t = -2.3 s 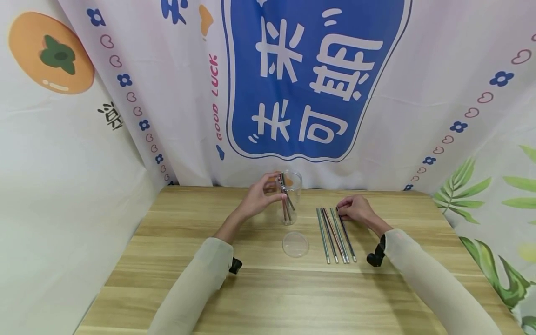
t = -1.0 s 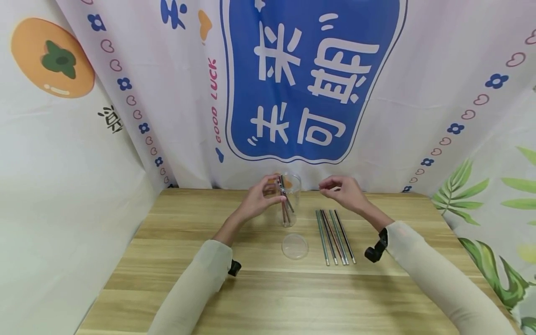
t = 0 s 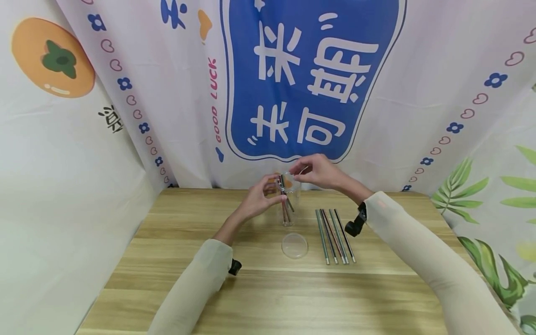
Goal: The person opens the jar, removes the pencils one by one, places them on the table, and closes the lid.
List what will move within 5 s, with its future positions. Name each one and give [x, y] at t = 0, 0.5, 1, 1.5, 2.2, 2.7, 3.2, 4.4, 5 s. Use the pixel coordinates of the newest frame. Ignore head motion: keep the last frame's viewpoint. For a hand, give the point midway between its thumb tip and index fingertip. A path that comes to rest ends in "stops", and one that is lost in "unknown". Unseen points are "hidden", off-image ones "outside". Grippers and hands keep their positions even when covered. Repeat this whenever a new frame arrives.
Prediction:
dark blue striped pencil: [287, 195] [287, 195] [287, 195] [286, 195] [285, 195] [285, 191] [288, 186] [300, 166] [314, 152]
right hand: [284, 176] [279, 181] [275, 184] [274, 185] [274, 183] [276, 177] [281, 167] [303, 143] [324, 127]

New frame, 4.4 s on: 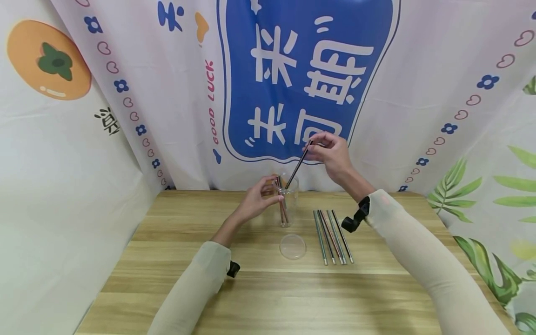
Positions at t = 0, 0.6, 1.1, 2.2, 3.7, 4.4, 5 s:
dark blue striped pencil: [297, 167] [311, 153] [326, 164] [349, 198] [353, 228] [352, 230] [348, 232]
right hand: [300, 144] [320, 128] [330, 131] [340, 166] [343, 199] [340, 200] [333, 205]

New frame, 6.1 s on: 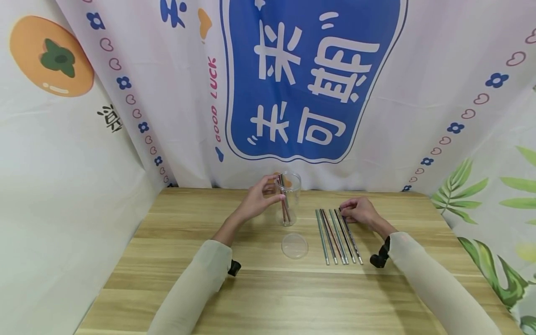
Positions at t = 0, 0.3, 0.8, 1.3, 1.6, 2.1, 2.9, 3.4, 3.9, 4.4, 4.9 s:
right hand: [333, 210] [332, 211] [332, 206] [317, 193] [309, 185] [293, 177] [277, 179] [274, 181] stops

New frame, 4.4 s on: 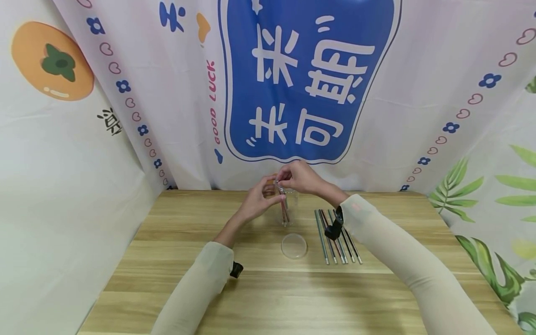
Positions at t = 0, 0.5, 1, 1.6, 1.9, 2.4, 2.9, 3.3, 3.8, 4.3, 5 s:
red striped pencil: [284, 201] [283, 199] [283, 194] [288, 184] [292, 179] [300, 171] [311, 161] [323, 153] [337, 168] [348, 183] [360, 212]
right hand: [270, 183] [271, 182] [274, 176] [285, 164] [291, 159] [304, 151] [320, 137] [335, 126] [346, 133] [347, 151] [349, 182]

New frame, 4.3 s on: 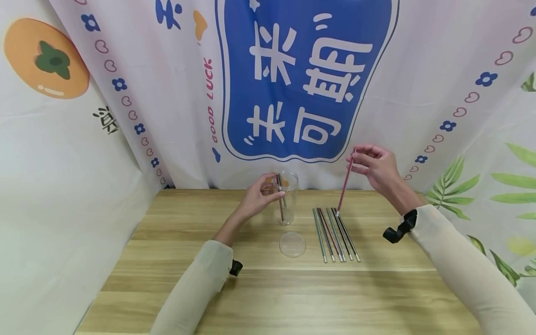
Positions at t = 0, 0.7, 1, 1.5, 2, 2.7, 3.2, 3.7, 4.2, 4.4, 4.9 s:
red striped pencil: [346, 181] [357, 210] [359, 218] [359, 225] [357, 228] [355, 231] stops
right hand: [345, 150] [347, 181] [348, 190] [348, 196] [344, 199] [338, 205] [337, 207] [336, 209] [336, 209] [336, 209] [334, 205]

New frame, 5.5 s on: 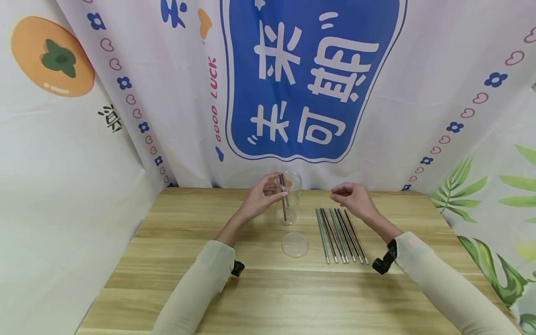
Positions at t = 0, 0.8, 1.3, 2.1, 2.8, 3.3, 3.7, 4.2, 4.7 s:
right hand: [323, 194] [303, 181] [290, 173] [279, 175] [276, 178] stops

